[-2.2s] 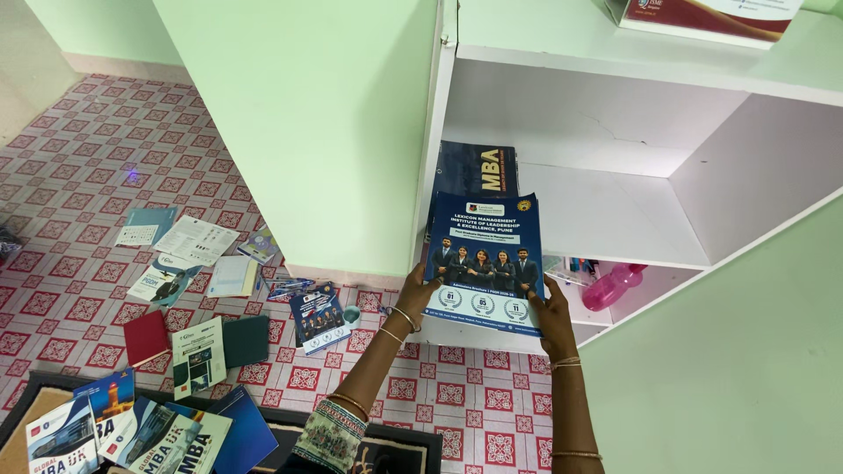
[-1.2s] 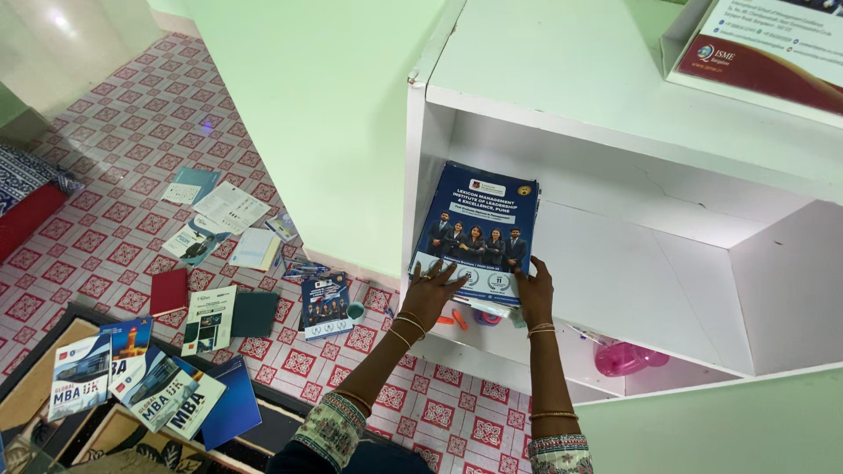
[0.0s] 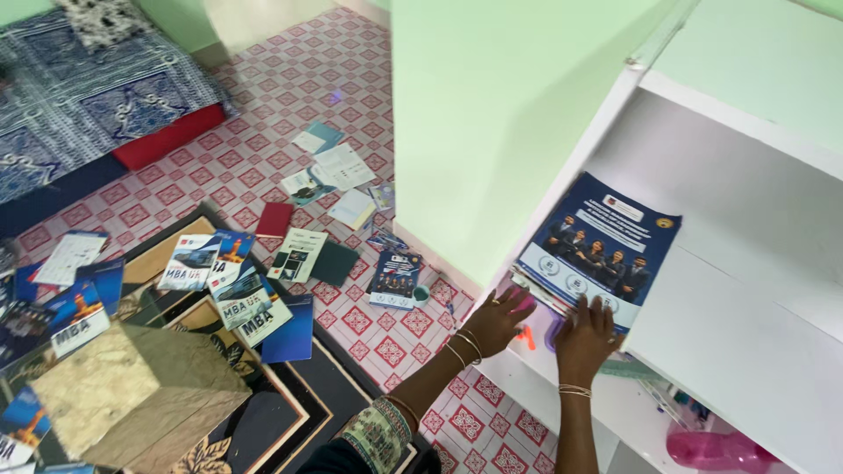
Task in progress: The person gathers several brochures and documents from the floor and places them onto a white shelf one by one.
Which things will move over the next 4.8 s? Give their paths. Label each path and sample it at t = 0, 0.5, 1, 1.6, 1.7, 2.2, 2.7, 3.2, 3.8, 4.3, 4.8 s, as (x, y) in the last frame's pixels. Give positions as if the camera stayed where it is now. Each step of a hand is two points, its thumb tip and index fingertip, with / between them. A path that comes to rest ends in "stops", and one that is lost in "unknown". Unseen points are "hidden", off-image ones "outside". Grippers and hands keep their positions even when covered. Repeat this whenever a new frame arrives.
blue Lexicon institute brochure: (599, 253) (623, 207) stops
left hand: (519, 333)/(533, 305) (383, 440)/(382, 414) outside outside outside outside outside outside outside outside outside
right hand: (571, 319)/(583, 298) (422, 383)/(419, 364) outside outside outside outside outside outside outside outside outside

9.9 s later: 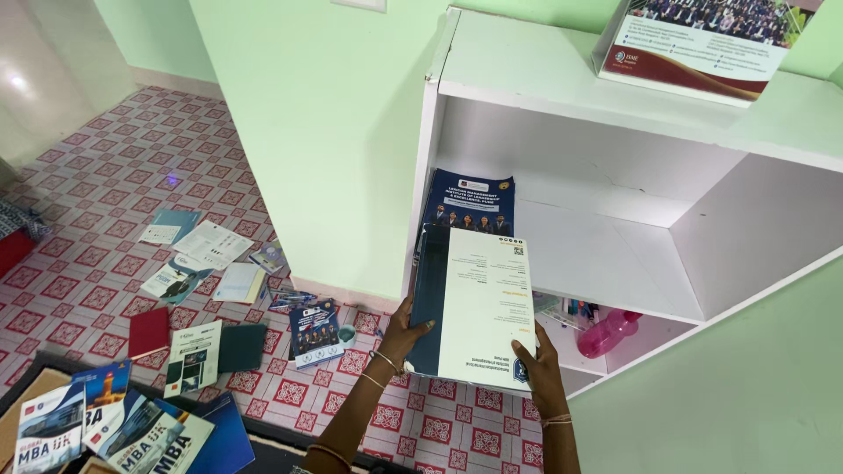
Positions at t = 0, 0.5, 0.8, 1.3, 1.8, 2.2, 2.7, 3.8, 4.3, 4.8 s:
white brochure with navy stripe: (472, 307) (471, 227) (471, 199) (467, 192) (466, 201) (486, 195) (486, 195) hidden hidden hidden
left hand: (433, 326)/(423, 294) (446, 293)/(430, 267) (467, 300)/(472, 270) (464, 277)/(469, 259) (457, 277)/(462, 260) (452, 306)/(442, 274) (463, 393)/(446, 367) outside outside unknown
right hand: (511, 345)/(524, 319) (521, 293)/(533, 282) (524, 266)/(540, 259) (517, 265)/(535, 238) (479, 282)/(482, 260) (476, 299)/(473, 278) (470, 375)/(461, 355) outside outside unknown

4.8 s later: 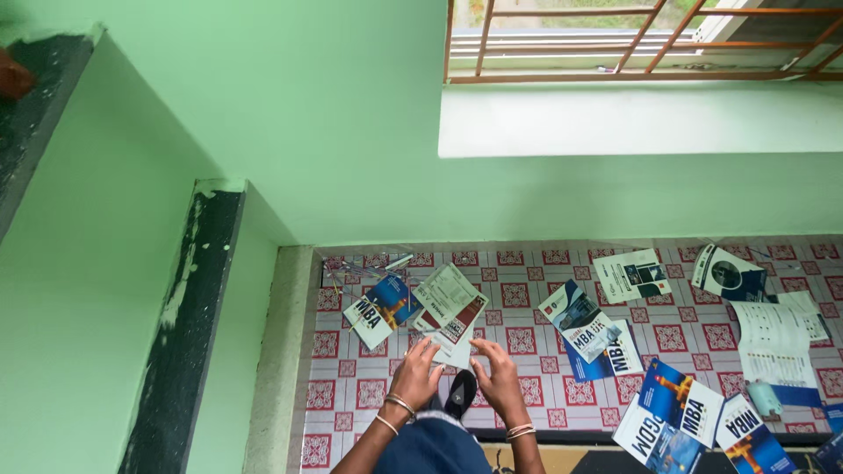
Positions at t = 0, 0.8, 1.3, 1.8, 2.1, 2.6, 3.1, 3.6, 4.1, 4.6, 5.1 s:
red SRMS admissions brochure: (460, 320) (460, 320) (460, 320) (448, 321) (449, 315) (456, 304) (483, 271) (491, 265) (540, 308) (551, 440) outside
left hand: (441, 366)/(437, 343) (430, 357)/(432, 347) (422, 349)/(417, 336) (414, 341)/(401, 325) (419, 345)/(409, 339) (428, 335)/(422, 321) (476, 273)/(488, 246) (490, 265)/(497, 265) (506, 285)/(518, 280) (525, 377)/(538, 383) outside
right hand: (472, 359)/(471, 338) (452, 343)/(453, 338) (445, 351)/(448, 348) (446, 348)/(453, 348) (449, 336)/(453, 333) (460, 327)/(463, 323) (498, 301)/(503, 292) (527, 290)/(518, 279) (591, 332)/(619, 320) outside outside

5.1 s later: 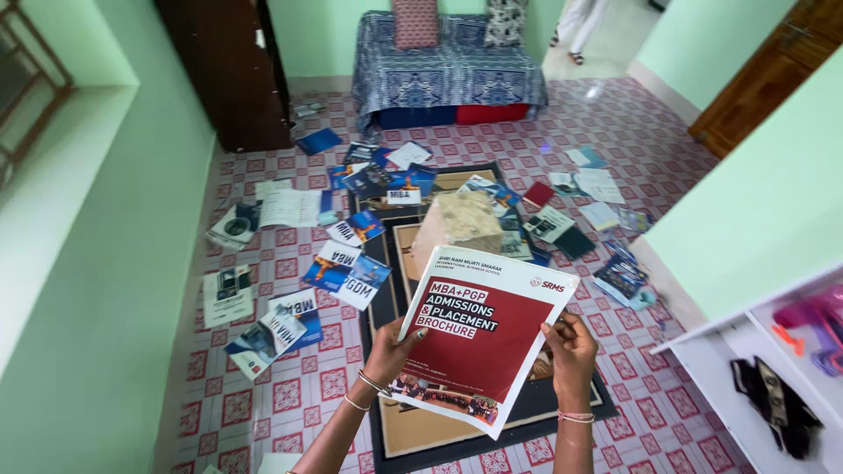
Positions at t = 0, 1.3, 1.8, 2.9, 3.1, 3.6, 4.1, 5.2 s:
red SRMS admissions brochure: (474, 337) (728, 338) (784, 300) outside outside outside outside hidden
left hand: (425, 331)/(427, 325) (685, 311)/(686, 303) (723, 286)/(731, 279) (821, 251)/(817, 246) outside outside outside outside
right hand: (546, 324)/(554, 312) (754, 402)/(760, 397) (807, 349)/(807, 349) outside outside outside outside outside

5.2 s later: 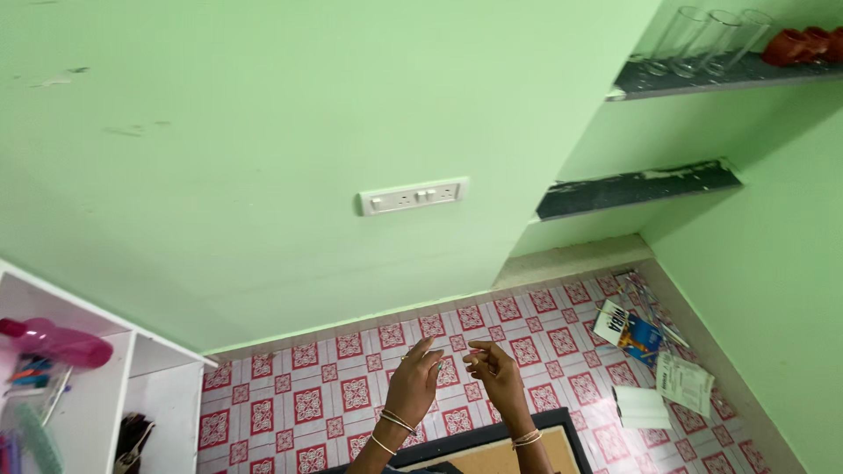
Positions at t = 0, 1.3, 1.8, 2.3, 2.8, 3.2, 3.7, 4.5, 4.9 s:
MBA brochure with lighthouse cover: (628, 332) (628, 332) (628, 332) (628, 332) (628, 332) (628, 332) (586, 298) (597, 279) (606, 271)
left hand: (437, 368)/(438, 354) (660, 243)/(655, 238) (671, 233)/(667, 232) (652, 268)/(651, 266) (580, 299)/(579, 299) (555, 296)/(552, 293) (559, 299)/(553, 296) (572, 278)/(561, 285) (560, 266)/(556, 275)
right hand: (472, 359)/(469, 346) (664, 251)/(662, 243) (678, 244)/(671, 238) (652, 270)/(645, 266) (590, 292)/(586, 291) (563, 304)/(561, 305) (565, 306)/(561, 306) (595, 282)/(595, 280) (621, 277)/(616, 275)

